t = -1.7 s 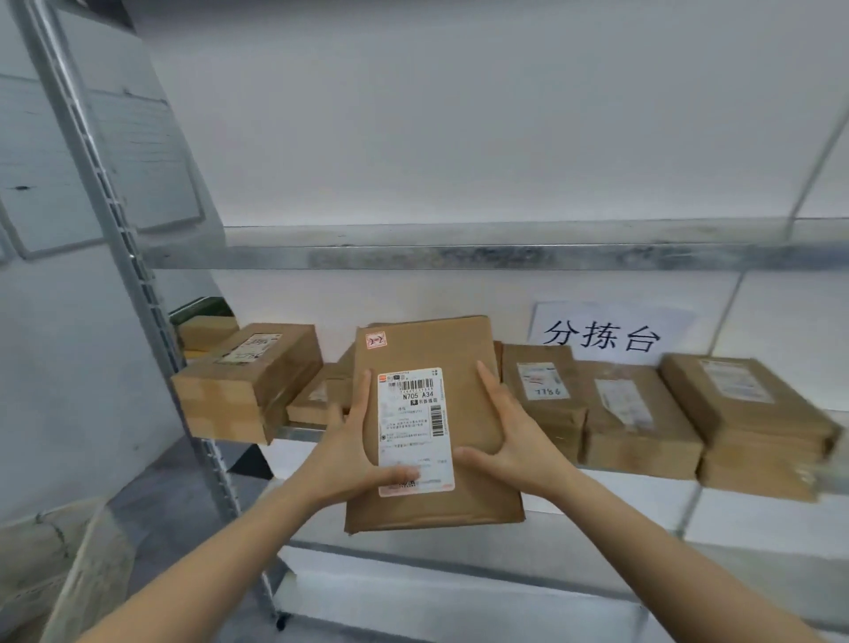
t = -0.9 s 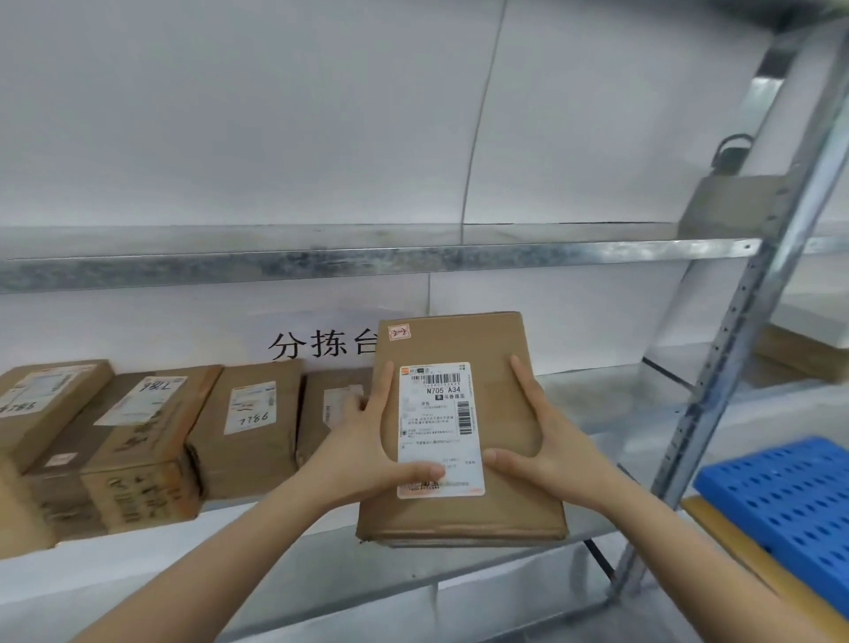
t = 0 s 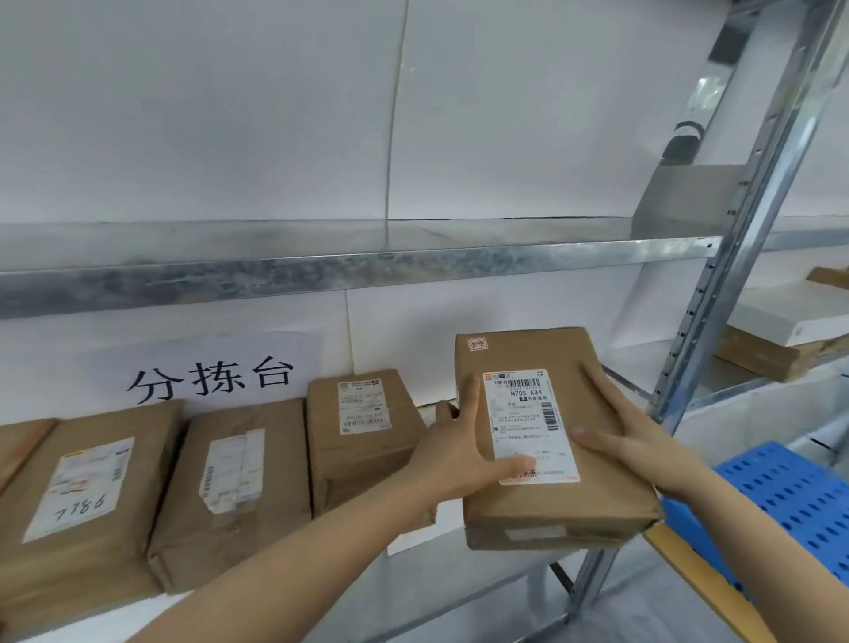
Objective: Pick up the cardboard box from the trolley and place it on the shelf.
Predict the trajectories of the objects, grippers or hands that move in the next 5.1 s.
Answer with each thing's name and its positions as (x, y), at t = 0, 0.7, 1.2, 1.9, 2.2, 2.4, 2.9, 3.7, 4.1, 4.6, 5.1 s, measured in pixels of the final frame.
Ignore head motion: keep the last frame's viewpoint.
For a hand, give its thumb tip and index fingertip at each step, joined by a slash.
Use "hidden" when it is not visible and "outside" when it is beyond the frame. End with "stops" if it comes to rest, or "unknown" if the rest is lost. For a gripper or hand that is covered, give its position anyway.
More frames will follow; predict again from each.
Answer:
brown cardboard box with shipping label and small red sticker: (547, 435) (476, 409) (464, 413) (470, 417) stops
left hand: (535, 460)/(480, 365) (469, 410)/(427, 376) (457, 409)/(420, 382) (409, 412)/(387, 405) (333, 438)/(294, 417) (196, 496)/(152, 468) unknown
right hand: (562, 423)/(581, 353) (489, 389)/(488, 354) (474, 389)/(475, 361) (449, 380)/(447, 357) (352, 416)/(345, 367) (231, 474)/(225, 401) outside unknown

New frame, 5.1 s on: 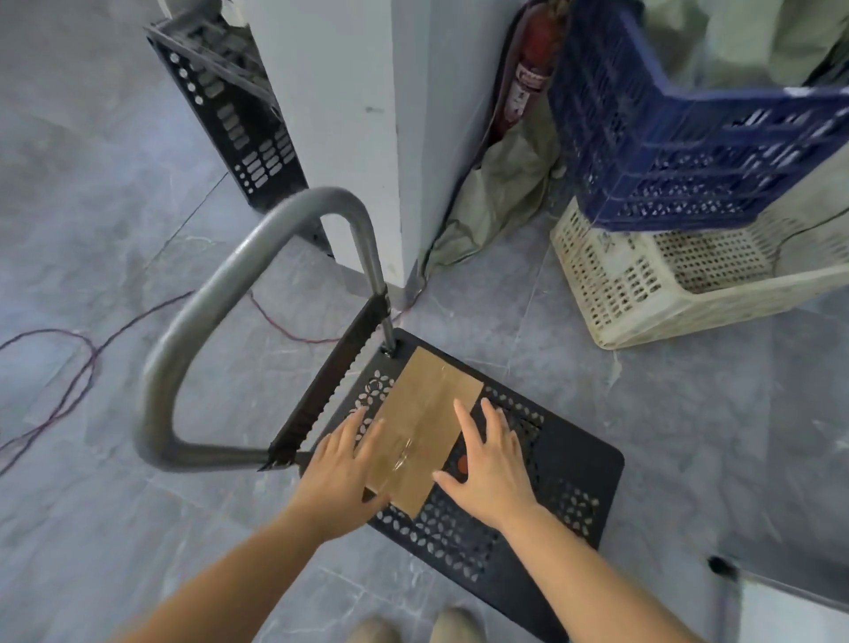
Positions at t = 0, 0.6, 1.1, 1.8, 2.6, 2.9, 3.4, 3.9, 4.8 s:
cardboard box with black print and handwritten label: (421, 428) (420, 416) (418, 412) (536, 306) hidden hidden hidden hidden hidden
left hand: (401, 487)/(382, 413) (431, 479)/(393, 411) (440, 457)/(389, 396) (657, 468)/(412, 197) unknown
right hand: (432, 466)/(458, 395) (414, 470)/(444, 407) (428, 445)/(454, 393) (660, 344)/(759, 189) unknown

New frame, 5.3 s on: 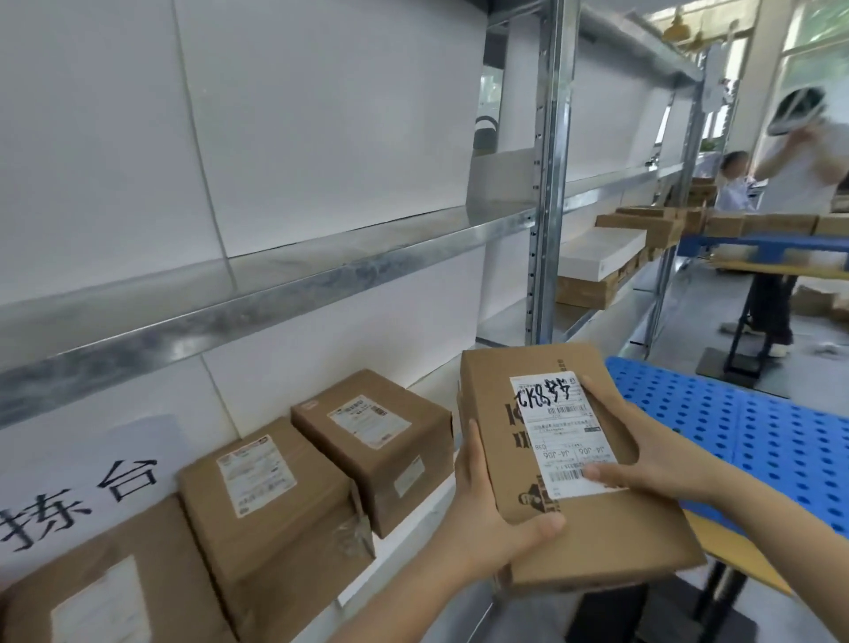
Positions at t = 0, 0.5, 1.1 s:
cardboard box with black print and handwritten label: (564, 464) (517, 356) (455, 367)
left hand: (574, 521)/(486, 413) (534, 374)/(457, 336) (451, 374)/(391, 364)
right hand: (580, 476)/(577, 370) (522, 353)/(505, 304) (454, 359)/(430, 329)

